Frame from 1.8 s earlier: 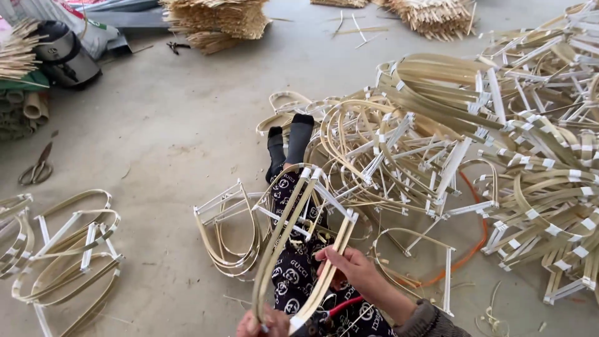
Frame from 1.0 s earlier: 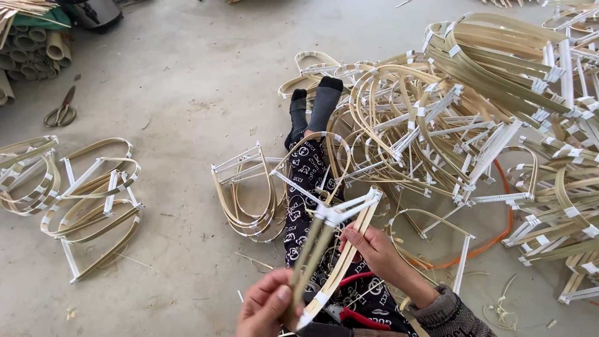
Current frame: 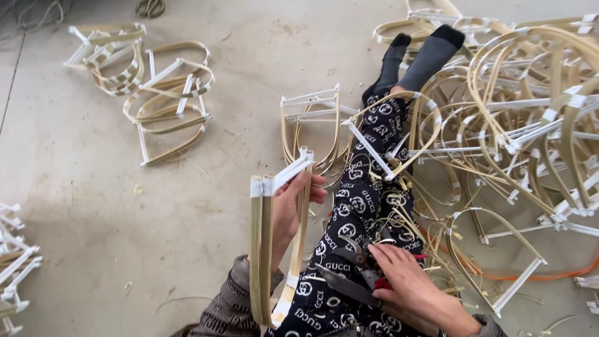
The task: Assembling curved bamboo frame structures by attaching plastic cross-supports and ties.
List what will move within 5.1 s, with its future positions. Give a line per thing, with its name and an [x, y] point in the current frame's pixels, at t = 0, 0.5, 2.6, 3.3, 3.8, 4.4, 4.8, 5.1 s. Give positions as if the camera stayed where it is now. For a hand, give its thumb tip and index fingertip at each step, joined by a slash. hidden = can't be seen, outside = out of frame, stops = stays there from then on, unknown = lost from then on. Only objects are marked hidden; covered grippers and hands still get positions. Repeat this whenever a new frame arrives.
curved bamboo frame with white cross-supports: [279, 234] [277, 235] [358, 301] [338, 289] [349, 297] [361, 302] [358, 301] [315, 235]
red-handled pruning shears: [372, 262] [372, 262] [372, 262] [389, 264] [390, 284] [390, 278] [397, 258] [418, 238]
right hand: [377, 294]/[368, 244] [381, 289]/[366, 237] [377, 296]/[374, 290] [387, 275]/[386, 250] [405, 304]/[392, 250] [381, 287]/[381, 250] [385, 258]/[391, 250] [392, 253]/[388, 238]

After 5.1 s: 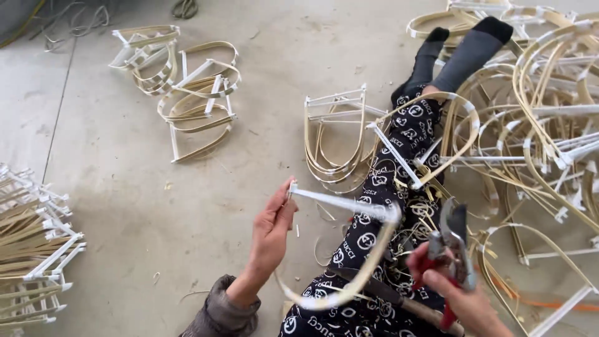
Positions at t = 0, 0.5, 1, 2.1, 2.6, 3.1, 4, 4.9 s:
curved bamboo frame with white cross-supports: [337, 245] [352, 273] [350, 281] hidden hidden hidden [369, 298] [377, 316]
red-handled pruning shears: [449, 257] [403, 250] [413, 255] [495, 263] [495, 263] [445, 271] [429, 270] [420, 275]
left hand: [297, 210]/[296, 183] [365, 252]/[370, 226] [366, 240]/[374, 232] unknown
right hand: [419, 271]/[414, 255] [369, 262]/[369, 243] [401, 276]/[415, 243] unknown

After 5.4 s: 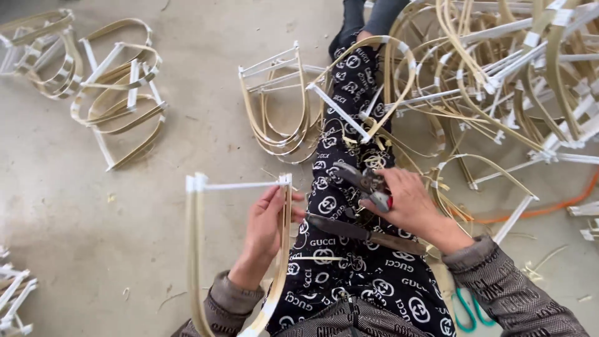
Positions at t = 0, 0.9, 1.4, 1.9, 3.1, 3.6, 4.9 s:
curved bamboo frame with white cross-supports: [239, 253] [313, 218] [297, 186] [363, 224] [379, 279] [374, 276] [436, 283]
red-handled pruning shears: [369, 187] [372, 165] stops
dark-bladed knife with wooden handle: [365, 235] [359, 227] [395, 279] [395, 270] [344, 288] [339, 295] [338, 304]
left hand: [282, 193]/[293, 191] [241, 191]/[246, 174] [206, 232]/[235, 222] [295, 237]/[316, 221] [317, 261]/[332, 265] [328, 253]/[344, 258] [326, 267]/[342, 273]
right hand: [363, 204]/[377, 175] [360, 244]/[356, 224] [374, 244]/[353, 224] [368, 215]/[355, 213] [358, 291]/[346, 266] [343, 301]/[339, 260] [342, 310]/[333, 268]

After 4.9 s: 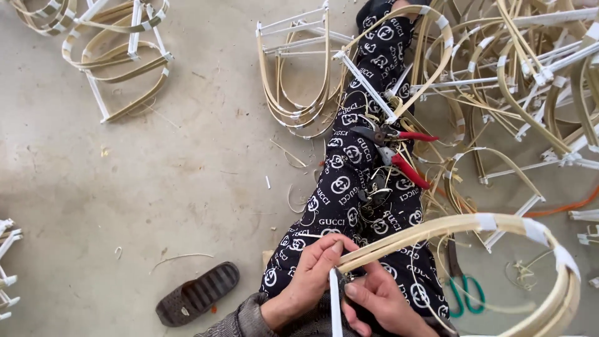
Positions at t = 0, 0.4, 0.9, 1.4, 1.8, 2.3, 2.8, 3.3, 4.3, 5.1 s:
curved bamboo frame with white cross-supports: [454, 276] [425, 271] [384, 282] [422, 271] [378, 304] [355, 310] [335, 285] [343, 275] [328, 270] [335, 285]
dark-bladed knife with wooden handle: [344, 284] [354, 273] [378, 277] [354, 299] [354, 309] [359, 310] [340, 254] [352, 259] [399, 305] [396, 322]
left hand: [337, 245]/[353, 253] [321, 249]/[336, 255] [294, 271]/[310, 276] [334, 262]/[355, 254] [304, 299]/[323, 293] [270, 329]/[288, 316] [292, 277]/[312, 270] [332, 252]/[346, 247] [316, 261]/[325, 244] [331, 262]/[344, 259]
right hand: [347, 290]/[342, 247] [361, 274]/[354, 245] [372, 269]/[362, 256] [350, 286]/[342, 257] [349, 296]/[342, 297] [358, 292]/[348, 288] [347, 264]/[340, 253] [345, 270]/[351, 237] [362, 249]/[349, 225] [350, 260]/[342, 261]

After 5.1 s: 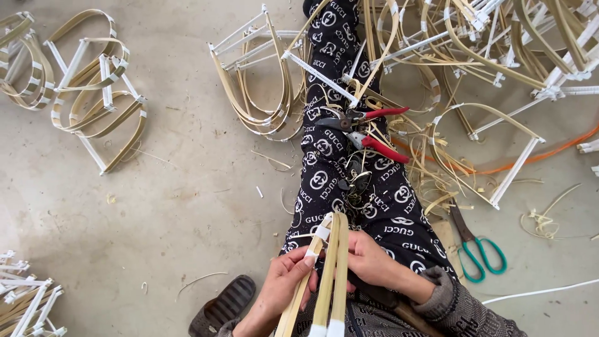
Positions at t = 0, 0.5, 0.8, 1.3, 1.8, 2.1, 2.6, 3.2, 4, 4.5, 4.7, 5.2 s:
curved bamboo frame with white cross-supports: [320, 278] [318, 279] [316, 278] [317, 280] [314, 274] [280, 267] [255, 228] [291, 223] [330, 232] [324, 252] [328, 263] [328, 245]
dark-bladed knife with wooden handle: [386, 300] [387, 300] [385, 301] [386, 301] [382, 301] [383, 294] [384, 289] [335, 227] hidden hidden hidden [376, 299]
left hand: [311, 257]/[326, 252] [310, 259]/[325, 255] [310, 258]/[324, 256] [312, 258]/[328, 254] [309, 254]/[324, 251] [306, 261]/[318, 254] [320, 246]/[328, 228] [311, 243]/[323, 235] [310, 239]/[320, 240] [302, 264]/[312, 263] [302, 276]/[310, 276] [303, 255]/[315, 250]
right hand: [330, 251]/[324, 254] [330, 249]/[321, 252] [328, 251]/[320, 252] [330, 250]/[323, 253] [328, 253]/[320, 260] [330, 249]/[320, 217] [328, 240]/[310, 227] [330, 232]/[323, 224] [329, 265]/[322, 235] [335, 261]/[326, 257] [354, 240]/[343, 230] [327, 260]/[316, 246]

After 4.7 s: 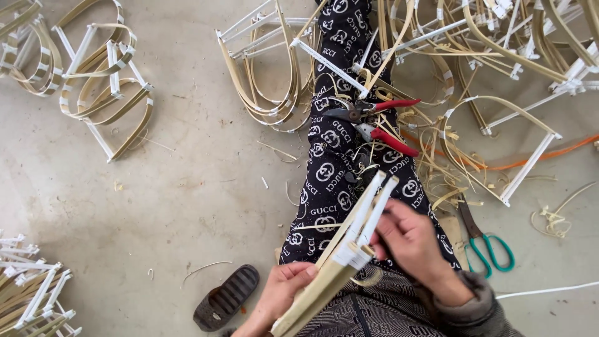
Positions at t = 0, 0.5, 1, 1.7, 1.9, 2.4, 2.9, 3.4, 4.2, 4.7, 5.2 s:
curved bamboo frame with white cross-supports: [337, 255] [338, 236] [348, 239] [345, 247] [343, 251] [338, 248] [316, 234] [355, 241] [345, 246] [350, 263] [358, 266]
dark-bladed knife with wooden handle: hidden [385, 291] [398, 307] [398, 307] [400, 306] [399, 277] [396, 296] [396, 307] [392, 306] [387, 266] [383, 230]
left hand: [311, 266]/[319, 267] [312, 245]/[325, 241] [317, 245]/[326, 244] [313, 251]/[324, 250] [311, 255]/[321, 254] [310, 263]/[318, 262] [325, 251]/[334, 248] [318, 239]/[330, 238] [310, 251]/[324, 254] [309, 272]/[319, 267] [320, 260]/[329, 256]
right hand: [365, 232]/[354, 221] [336, 250]/[326, 237] [333, 257]/[328, 239] [333, 261]/[328, 245] [336, 256]/[332, 249] [351, 239]/[349, 237] [345, 245]/[338, 235] [331, 258]/[329, 238] [336, 257]/[329, 245] [351, 249]/[342, 245] [368, 228]/[361, 226]

